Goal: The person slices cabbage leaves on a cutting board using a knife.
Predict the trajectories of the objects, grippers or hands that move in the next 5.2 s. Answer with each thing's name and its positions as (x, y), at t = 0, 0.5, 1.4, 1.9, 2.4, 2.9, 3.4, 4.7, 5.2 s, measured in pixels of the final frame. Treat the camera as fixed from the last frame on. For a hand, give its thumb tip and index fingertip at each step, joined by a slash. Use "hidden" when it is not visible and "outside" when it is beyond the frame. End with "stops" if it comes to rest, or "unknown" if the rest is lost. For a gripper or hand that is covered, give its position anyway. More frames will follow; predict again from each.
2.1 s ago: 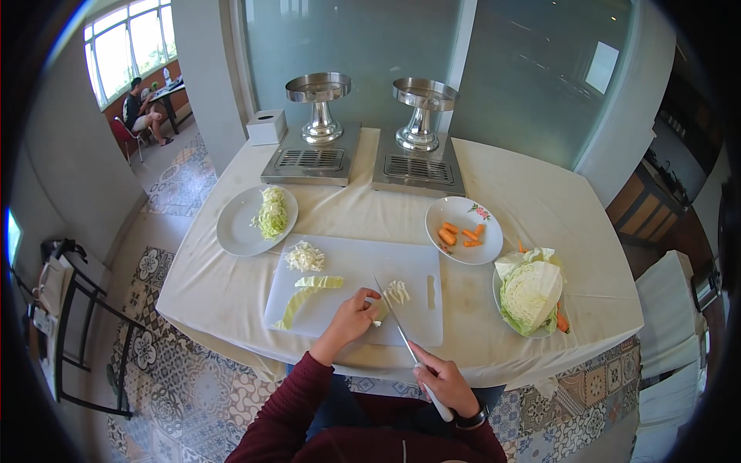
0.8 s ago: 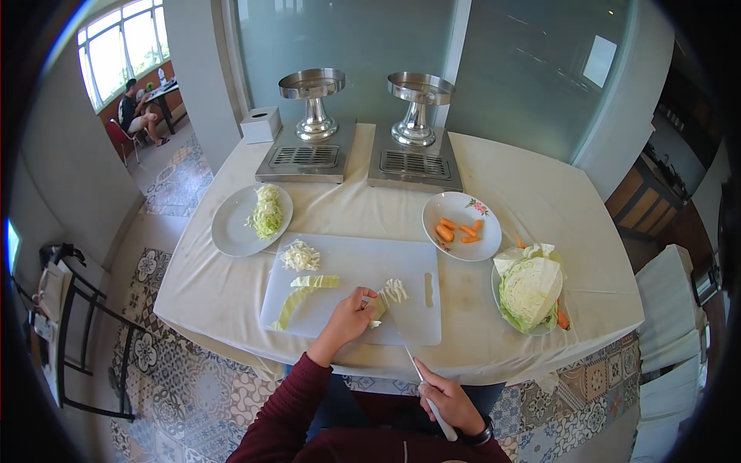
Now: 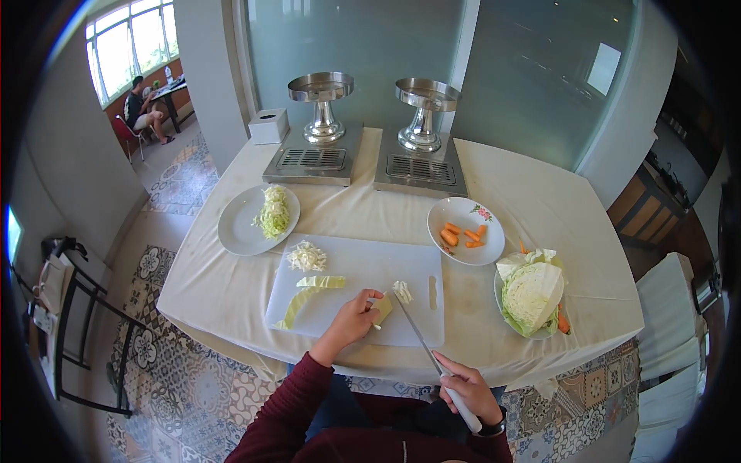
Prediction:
kitchen knife with white handle: (434, 362) (420, 356) (420, 364) (410, 354) (415, 350) (421, 347) (414, 349) (410, 344) (421, 351)
right hand: (443, 381)/(434, 353) (426, 380)/(421, 349) (424, 384)/(417, 357) (413, 371)/(406, 344) (419, 372)/(416, 342) (430, 367)/(426, 338) (419, 368)/(415, 337) (413, 368)/(411, 335) (428, 372)/(422, 344)

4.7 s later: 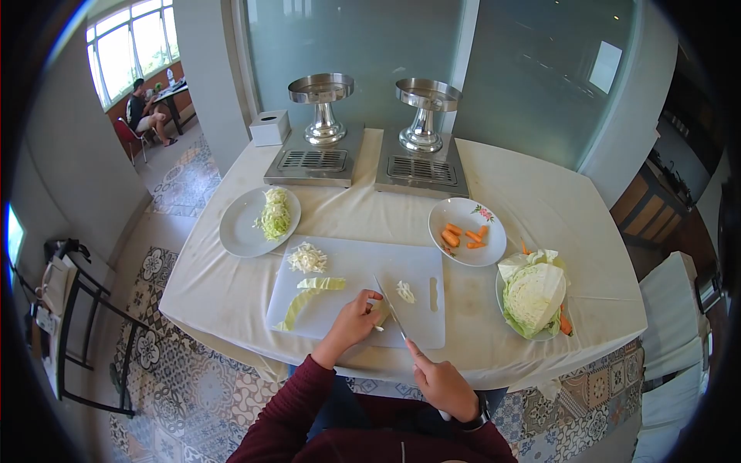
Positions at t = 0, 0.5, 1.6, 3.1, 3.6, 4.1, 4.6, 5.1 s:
kitchen knife with white handle: (410, 346) (421, 353) (411, 349) (405, 342) (419, 355) (423, 356) (411, 350) (421, 363)
right hand: (413, 370)/(411, 337) (428, 374)/(422, 346) (417, 370)/(412, 341) (409, 359)/(406, 330) (427, 378)/(421, 350) (426, 376)/(421, 349) (418, 372)/(412, 344) (428, 383)/(421, 357)

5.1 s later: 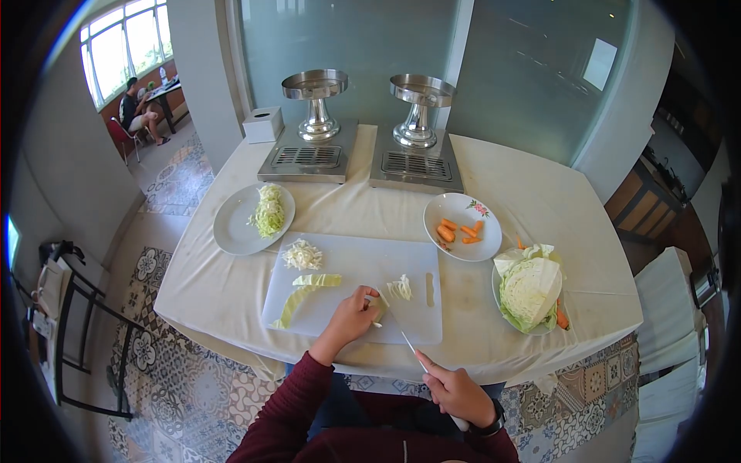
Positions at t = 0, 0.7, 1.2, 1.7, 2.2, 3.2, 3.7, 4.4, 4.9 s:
kitchen knife with white handle: (419, 359) (406, 343) (425, 362) (417, 351) (422, 353) (405, 347) (411, 352) (405, 335) (415, 354)
right hand: (426, 378)/(419, 352) (411, 362)/(405, 336) (433, 381)/(425, 358) (421, 376)/(416, 348) (425, 382)/(421, 353) (410, 371)/(406, 341) (416, 372)/(408, 345) (410, 350)/(400, 326) (422, 372)/(411, 348)

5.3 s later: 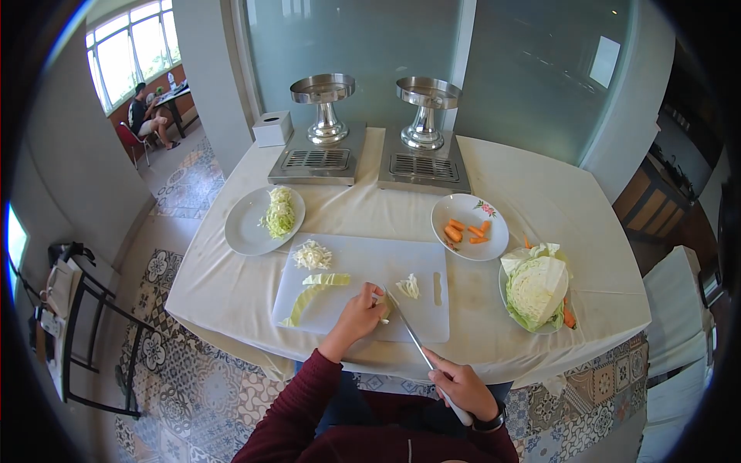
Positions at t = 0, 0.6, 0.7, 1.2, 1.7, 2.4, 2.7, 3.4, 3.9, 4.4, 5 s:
kitchen knife with white handle: (425, 355) (429, 353) (429, 353) (433, 356) (434, 358) (414, 346) (421, 359) (412, 341) (427, 362) (430, 356) (428, 356)
left hand: (382, 307)/(377, 293) (387, 305)/(395, 294) (388, 305)/(397, 294) (382, 306)/(384, 289) (380, 307)/(380, 294) stops
right hand: (432, 375)/(424, 349) (428, 382)/(425, 354) (428, 383)/(424, 354) (437, 386)/(433, 357) (439, 375)/(433, 345) (421, 368)/(415, 340) (427, 379)/(419, 352) (414, 358)/(406, 331) (433, 382)/(426, 356) (435, 375)/(430, 348) (434, 377)/(429, 347)

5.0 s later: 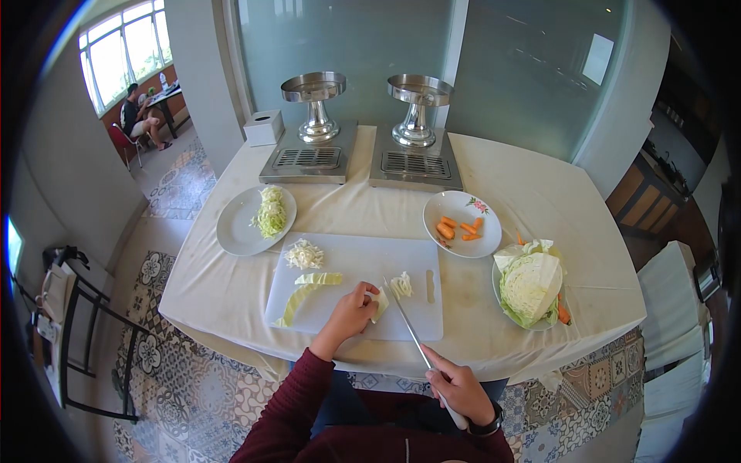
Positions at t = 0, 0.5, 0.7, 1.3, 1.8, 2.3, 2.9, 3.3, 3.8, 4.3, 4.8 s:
kitchen knife with white handle: (423, 354) (413, 350) (411, 349) (419, 362) (414, 347) (410, 344) (414, 345) (416, 343) (424, 353) (423, 352) (412, 349)
right hand: (428, 375)/(423, 346) (417, 371)/(410, 343) (416, 369)/(409, 342) (424, 379)/(416, 351) (417, 360)/(408, 336) (415, 361)/(405, 335) (417, 371)/(414, 342) (416, 375)/(412, 346) (431, 380)/(425, 350) (430, 376)/(424, 344) (418, 370)/(412, 338)

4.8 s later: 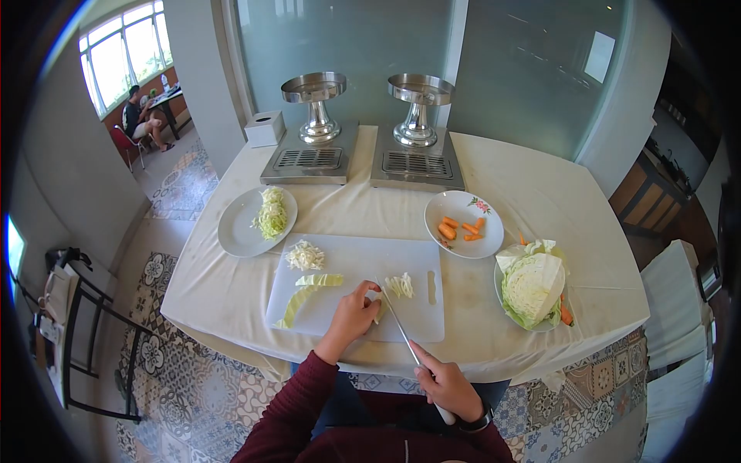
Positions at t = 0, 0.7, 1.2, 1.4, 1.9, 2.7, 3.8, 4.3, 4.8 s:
kitchen knife with white handle: (412, 351) (418, 361) (406, 340) (404, 337) (416, 348) (414, 341) (409, 347) (413, 353) (419, 352)
right hand: (418, 372)/(412, 340) (424, 381)/(416, 351) (409, 354)/(401, 328) (407, 352)/(400, 329) (420, 370)/(415, 343) (414, 370)/(411, 339) (416, 366)/(408, 335) (418, 375)/(413, 345) (423, 365)/(412, 340)

